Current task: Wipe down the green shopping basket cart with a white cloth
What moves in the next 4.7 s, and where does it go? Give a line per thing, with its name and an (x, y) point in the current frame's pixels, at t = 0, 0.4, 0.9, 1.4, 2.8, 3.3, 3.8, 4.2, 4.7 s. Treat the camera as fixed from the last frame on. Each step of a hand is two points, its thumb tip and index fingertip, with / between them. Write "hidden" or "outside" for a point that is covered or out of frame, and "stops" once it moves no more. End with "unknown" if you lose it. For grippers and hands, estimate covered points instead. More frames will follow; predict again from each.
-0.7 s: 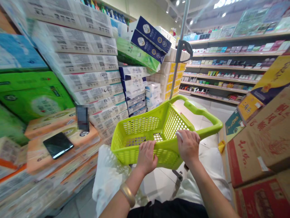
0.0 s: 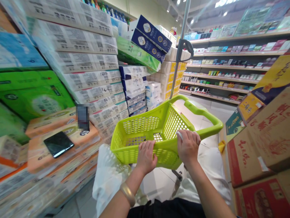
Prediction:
white cloth: (179, 135) (168, 140) (160, 142) (191, 141) (182, 142) (169, 145) (189, 143) (187, 150) (190, 146)
left hand: (154, 155)/(156, 143) (153, 156)/(156, 143) (154, 155)/(156, 143) (154, 153)/(156, 140) (150, 152)/(155, 143) (149, 152)/(154, 143) stops
right hand: (177, 135)/(176, 133) (168, 139)/(166, 137) (161, 142)/(159, 140) (190, 141)/(191, 138) (181, 145)/(178, 143) (171, 149)/(168, 146) (188, 144)/(189, 142) (187, 150)/(187, 149) (189, 147)/(190, 143)

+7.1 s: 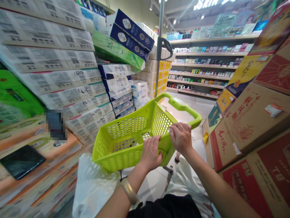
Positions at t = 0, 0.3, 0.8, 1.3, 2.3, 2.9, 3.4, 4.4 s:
green shopping basket cart: (142, 133) (143, 132) (144, 132) (144, 132) (146, 132) (147, 132) (148, 132) (150, 127)
white cloth: (171, 130) (166, 134) (168, 135) (168, 136) (168, 137) (177, 136) (193, 135) (182, 139)
left hand: (159, 153)/(162, 137) (159, 153)/(161, 138) (158, 152)/(163, 138) (158, 153)/(162, 139) (153, 149)/(157, 139) (151, 147)/(155, 140) (155, 147)/(158, 136) (167, 152)/(167, 147)
right hand: (169, 131)/(167, 131) (166, 133)/(165, 134) (167, 133)/(166, 133) (166, 134)/(166, 134) (167, 134)/(165, 135) (175, 132)/(174, 132) (189, 131)/(187, 132) (181, 140)/(175, 141)

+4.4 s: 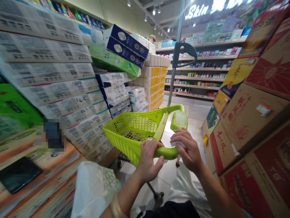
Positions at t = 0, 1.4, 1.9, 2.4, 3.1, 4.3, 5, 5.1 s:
green shopping basket cart: (146, 132) (143, 124) (141, 126) stops
white cloth: (178, 143) (149, 131) (147, 129) (140, 143) (163, 133) (150, 136) (151, 130) (157, 127)
left hand: (164, 156)/(164, 151) (148, 143)/(146, 143) (141, 143)/(140, 146) (138, 142)/(136, 147) (136, 142)/(134, 146) (135, 141)/(133, 147) stops
right hand: (177, 144)/(170, 145) (151, 129)/(149, 131) (149, 126)/(148, 130) (145, 141)/(140, 140) (161, 133)/(157, 131) (151, 134)/(148, 134) (148, 129)/(146, 130) (152, 127)/(151, 127)

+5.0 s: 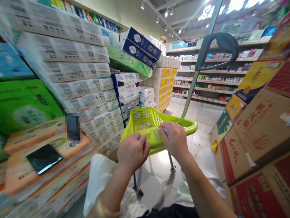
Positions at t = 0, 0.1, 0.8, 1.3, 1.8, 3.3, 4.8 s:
green shopping basket cart: (151, 125) (151, 125) (151, 125) (152, 126) (150, 129) (148, 129) (145, 129)
white cloth: (163, 130) (169, 128) (162, 137) (166, 135) (179, 131) (165, 145) (161, 125)
left hand: (146, 140)/(144, 145) (146, 139)/(144, 145) (146, 140)/(144, 145) (144, 140)/(142, 146) (135, 142)/(137, 145) (155, 147)/(157, 147) (152, 153)/(155, 126)
right hand: (160, 129)/(158, 130) (164, 127)/(162, 127) (163, 135)/(159, 133) (167, 135)/(163, 132) (180, 129)/(177, 131) (172, 151)/(167, 146) (157, 130)/(160, 128)

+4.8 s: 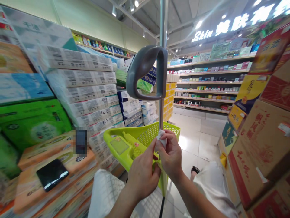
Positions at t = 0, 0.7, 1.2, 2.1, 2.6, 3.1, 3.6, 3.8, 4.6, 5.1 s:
green shopping basket cart: (147, 142) (153, 152) (152, 154) (145, 160) (145, 159) (147, 154) (148, 144) (147, 142) (151, 145) (151, 145)
white cloth: (161, 138) (165, 112) (168, 55) (128, 60) (157, 62) (162, 98) (154, 147) (155, 153) (151, 163) (146, 163)
left hand: (155, 166)/(156, 139) (153, 126)/(148, 102) (154, 111)/(146, 85) (143, 114)/(136, 89) (141, 119)/(138, 89) (145, 115)/(136, 90) (151, 153)/(146, 136) (154, 160)/(152, 140) (149, 163)/(149, 148) (146, 163)/(145, 152)
right hand: (158, 143)/(161, 141) (167, 100)/(159, 104) (169, 41)/(163, 46) (120, 101)/(99, 95) (161, 68)/(154, 49) (157, 85)/(148, 90) (156, 134)/(150, 144) (159, 145)/(150, 150) (154, 165)/(148, 163) (149, 164)/(143, 161)

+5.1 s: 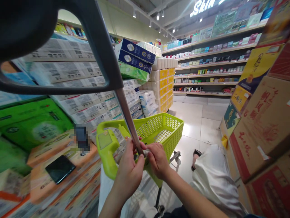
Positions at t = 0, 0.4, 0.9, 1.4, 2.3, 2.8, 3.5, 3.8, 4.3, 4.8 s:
green shopping basket cart: (148, 135) (147, 136) (149, 138) (154, 140) (155, 141) (154, 140) stops
white cloth: (145, 153) (143, 156) (141, 155) (145, 157) (143, 159) (146, 151) (144, 153) (143, 154) (152, 151) (154, 151)
left hand: (144, 153)/(142, 142) (138, 156)/(137, 144) (134, 153)/(133, 144) (136, 155)/(126, 136) (136, 155)/(126, 136) (132, 152)/(129, 142) (131, 151)/(127, 142) (132, 150)/(125, 139) (141, 166)/(140, 149) (150, 166)/(152, 147)
right hand: (148, 153)/(143, 151) (147, 152)/(143, 153) (143, 159)/(140, 149) (143, 164)/(145, 147) (151, 153)/(141, 146) (149, 156)/(142, 147) (143, 156)/(139, 151) (143, 157)/(139, 154) (150, 154)/(147, 149) (153, 152)/(150, 149)

